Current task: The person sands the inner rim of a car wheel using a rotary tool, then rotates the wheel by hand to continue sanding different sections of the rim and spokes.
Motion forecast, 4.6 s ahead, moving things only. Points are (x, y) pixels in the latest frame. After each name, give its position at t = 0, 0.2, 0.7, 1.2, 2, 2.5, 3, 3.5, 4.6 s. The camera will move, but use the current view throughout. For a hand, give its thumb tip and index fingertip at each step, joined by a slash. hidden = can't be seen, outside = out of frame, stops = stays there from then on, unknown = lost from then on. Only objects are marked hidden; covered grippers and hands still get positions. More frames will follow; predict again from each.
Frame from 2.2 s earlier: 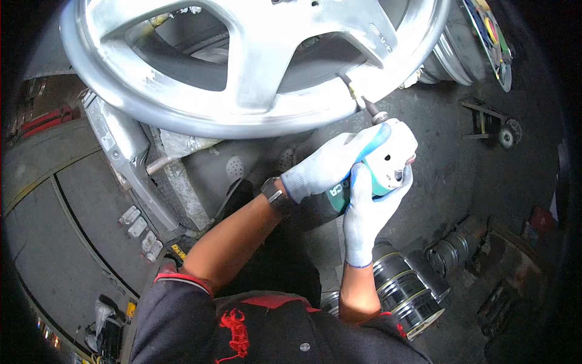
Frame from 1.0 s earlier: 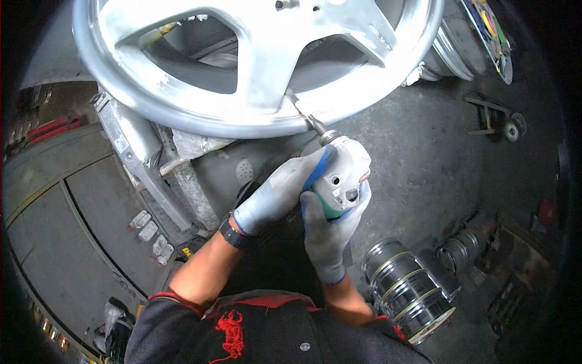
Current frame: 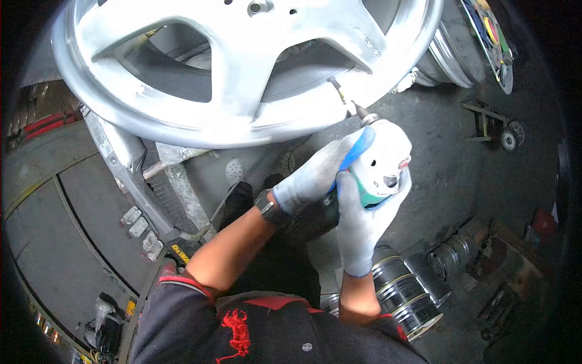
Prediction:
green and silver rotary grinder: (373, 168) (374, 168) (317, 193) (388, 172) (357, 179) (328, 196) (362, 183) (362, 176) (370, 180)
left hand: (362, 165)/(372, 134) (361, 156)/(375, 130) (302, 169)/(320, 167) (385, 153)/(395, 142) (345, 177)/(355, 147) (316, 173)/(323, 174) (358, 174)/(372, 155) (351, 163)/(367, 150) (359, 170)/(357, 159)
right hand: (346, 173)/(398, 154) (347, 172)/(400, 155) (280, 210)/(335, 177) (362, 175)/(407, 162) (328, 183)/(380, 167) (299, 209)/(341, 179) (333, 186)/(383, 171) (330, 184)/(380, 167) (345, 193)/(380, 166)

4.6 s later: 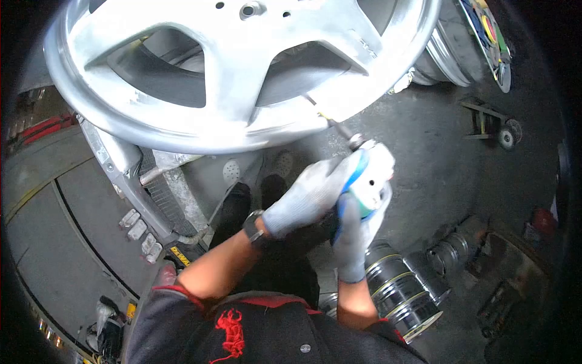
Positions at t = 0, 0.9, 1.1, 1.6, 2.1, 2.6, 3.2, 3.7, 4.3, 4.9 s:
green and silver rotary grinder: (366, 184) (370, 191) (392, 178) (331, 207) (378, 190) (360, 202) (329, 220) (452, 250) (426, 246) (361, 217)
silver five-spoke car wheel: (240, 47) (240, 47) (240, 47) (240, 47) (240, 47) (240, 47) (240, 47) outside (255, 1) outside
left hand: (356, 174)/(354, 162) (361, 177)/(364, 172) (388, 156)/(392, 161) (326, 191)/(316, 189) (370, 173)/(375, 163) (353, 188)/(349, 181) (321, 220)/(312, 201) unknown
right hand: (342, 197)/(377, 169) (345, 203)/(377, 177) (370, 185)/(404, 168) (304, 221)/(330, 195) (359, 192)/(393, 175) (339, 211)/(357, 185) (349, 224)/(328, 205) (466, 263)/(459, 231) (451, 258)/(432, 219) (371, 234)/(357, 193)

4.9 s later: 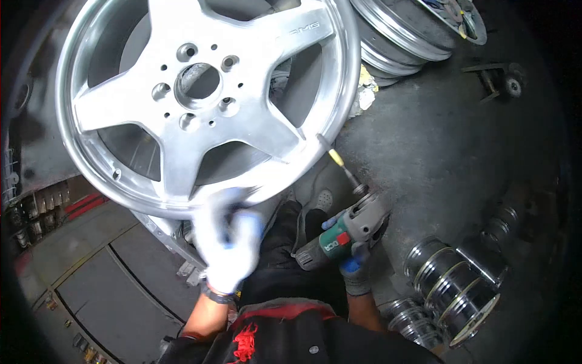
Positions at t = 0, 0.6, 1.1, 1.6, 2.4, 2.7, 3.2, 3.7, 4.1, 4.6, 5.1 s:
green and silver rotary grinder: (349, 229) (336, 221) (336, 215) (341, 204) (355, 195) (362, 180) (358, 187) (367, 177) (372, 176) (368, 190) (363, 185)
left hand: (251, 214)/(233, 189) (331, 207)/(338, 200) (327, 197)/(334, 191) (332, 186)/(337, 179) (341, 171)/(347, 181) (343, 153)/(358, 161) (330, 164)/(351, 171) (343, 155)/(360, 154) (346, 158)/(359, 155) (346, 174)/(349, 177) (346, 167)/(353, 170)
right hand: (356, 242)/(347, 210) (308, 251)/(346, 203) (307, 242)/(344, 194) (315, 234)/(346, 183) (331, 230)/(365, 185) (335, 206)/(365, 159) (339, 215)/(375, 166) (346, 199)/(385, 154) (351, 198)/(391, 154) (353, 214)/(366, 182) (333, 212)/(347, 184)

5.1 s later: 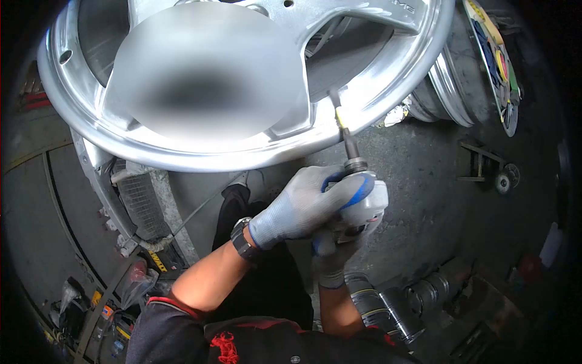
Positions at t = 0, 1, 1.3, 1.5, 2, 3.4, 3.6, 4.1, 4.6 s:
green and silver rotary grinder: (363, 209) (363, 218) (357, 226) (371, 225) (365, 231) (367, 239) (346, 251) (353, 249) (350, 253)
left hand: (364, 181)/(356, 186) (367, 191)/(349, 197) (351, 205)/(341, 201) (374, 199)/(364, 194) (373, 206)/(355, 208) (363, 224)/(362, 210) (345, 236)/(347, 218) (346, 233)/(350, 214) (343, 233)/(343, 220)
right hand: (308, 225)/(338, 199) (323, 226)/(351, 200) (312, 233)/(334, 210) (345, 224)/(372, 204) unknown

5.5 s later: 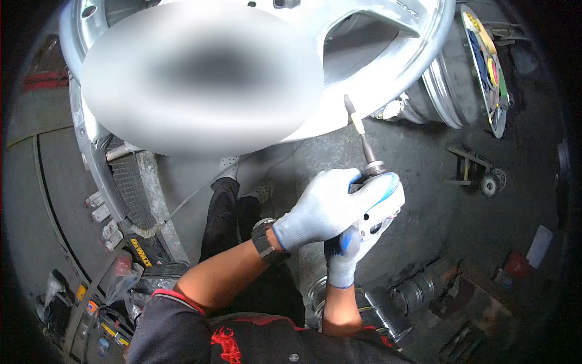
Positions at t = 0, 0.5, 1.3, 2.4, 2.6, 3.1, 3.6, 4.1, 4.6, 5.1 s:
green and silver rotary grinder: (376, 216) (383, 211) (390, 200) (392, 201) (385, 210) (385, 203) (387, 202) (390, 198) (378, 206) (377, 208)
left hand: (370, 195)/(370, 185) (383, 189)/(372, 188) (392, 191)/(369, 196) (389, 197)/(371, 200) (379, 201)/(365, 200) (386, 192)/(364, 197) (383, 186)/(365, 190) (390, 181)/(364, 190) (372, 187)/(359, 187) (372, 192)/(363, 183)
right hand: (344, 202)/(373, 190) (362, 202)/(379, 184) (380, 205)/(377, 185) (376, 218)/(381, 193) (365, 208)/(383, 186) (383, 205)/(390, 180) (372, 202)/(383, 183) (376, 206)/(388, 177) (365, 202)/(379, 178) (369, 202)/(377, 182)

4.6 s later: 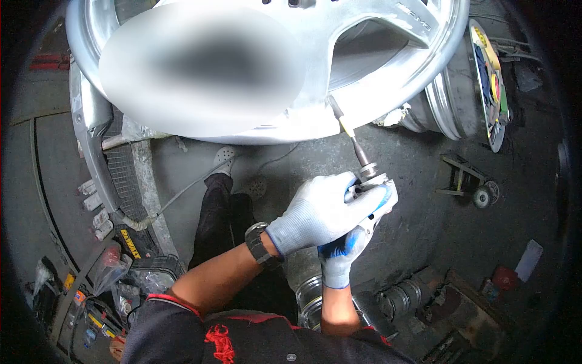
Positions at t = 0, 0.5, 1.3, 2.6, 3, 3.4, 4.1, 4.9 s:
green and silver rotary grinder: (375, 213) (373, 215) (384, 206) (371, 212) (387, 203) (389, 202) (397, 195) (400, 192)
left hand: (371, 194)/(357, 193) (370, 199)/(361, 189) (386, 189)/(371, 191) (367, 192)/(360, 187) (390, 181)/(376, 187) (387, 183)/(369, 184) (395, 173)/(379, 182) (392, 169)/(383, 172)
right hand: (363, 208)/(376, 185) (366, 208)/(375, 189) (376, 203)/(392, 181) (357, 211)/(378, 186) (379, 201)/(394, 183) (373, 213)/(385, 179) (375, 205)/(401, 181) (379, 200)/(404, 178)

